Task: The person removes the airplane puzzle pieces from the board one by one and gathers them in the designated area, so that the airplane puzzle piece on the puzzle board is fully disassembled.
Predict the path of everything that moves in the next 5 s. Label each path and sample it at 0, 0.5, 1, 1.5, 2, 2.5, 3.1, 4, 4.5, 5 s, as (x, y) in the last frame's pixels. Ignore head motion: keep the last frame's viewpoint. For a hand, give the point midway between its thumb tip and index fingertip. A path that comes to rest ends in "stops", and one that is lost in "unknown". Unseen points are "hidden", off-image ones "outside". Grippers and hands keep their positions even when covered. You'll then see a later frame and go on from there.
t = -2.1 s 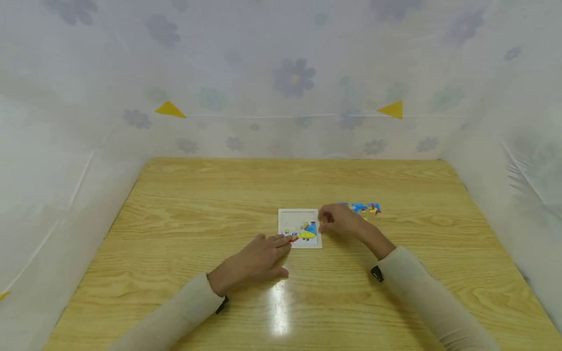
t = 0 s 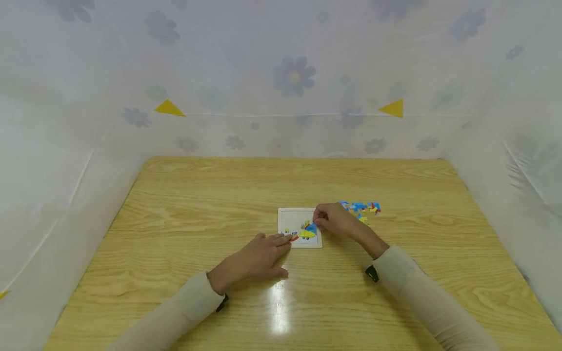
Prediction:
blue puzzle piece with yellow wing: (309, 226) (313, 225) (322, 225) (334, 222) (349, 220) (367, 219) (379, 222) stops
right hand: (317, 223) (322, 223) (331, 221) (343, 219) (359, 216) (375, 214) (387, 216) (382, 215) (356, 218) (331, 217)

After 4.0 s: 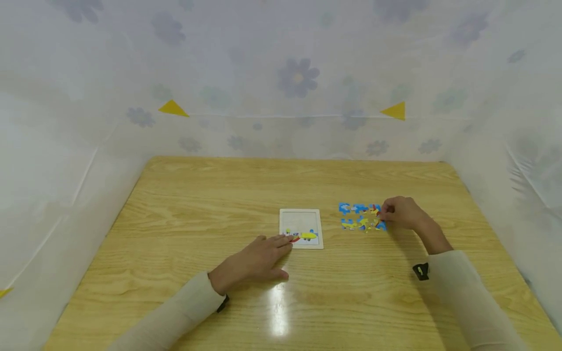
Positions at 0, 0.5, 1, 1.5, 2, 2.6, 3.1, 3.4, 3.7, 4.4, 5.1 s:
right hand: (384, 217) (357, 220) (332, 218) (312, 221) (301, 231) (293, 237) (293, 237) (292, 236) stops

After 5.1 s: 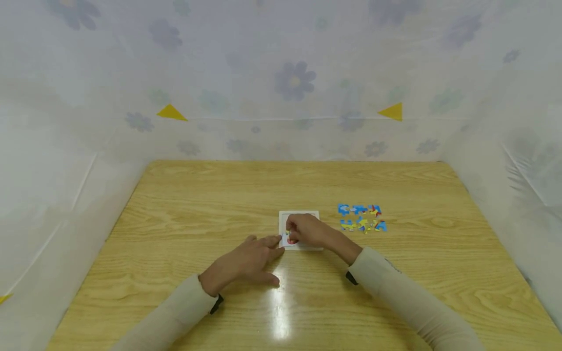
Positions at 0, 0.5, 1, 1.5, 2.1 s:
white and red corner puzzle piece: (289, 239) (289, 239) (296, 238) (313, 236) hidden
left hand: (284, 266) (284, 266) (286, 263) (289, 251) unknown
right hand: (291, 234) (291, 231) (299, 231) (317, 228) unknown

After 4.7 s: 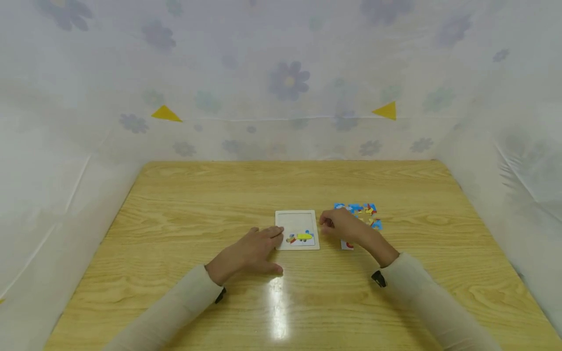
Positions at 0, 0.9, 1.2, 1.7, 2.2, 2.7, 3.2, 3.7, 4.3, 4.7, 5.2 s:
white, red and yellow puzzle piece: (295, 239) (296, 238) (296, 239) (295, 238) (295, 239) (295, 238) (296, 239) (298, 239) (300, 236) (311, 235) (331, 232)
right hand: (323, 228) (301, 239) (300, 241) (300, 241) (301, 239) (302, 237) (302, 235) (304, 235) (307, 231) (319, 229) (337, 227)

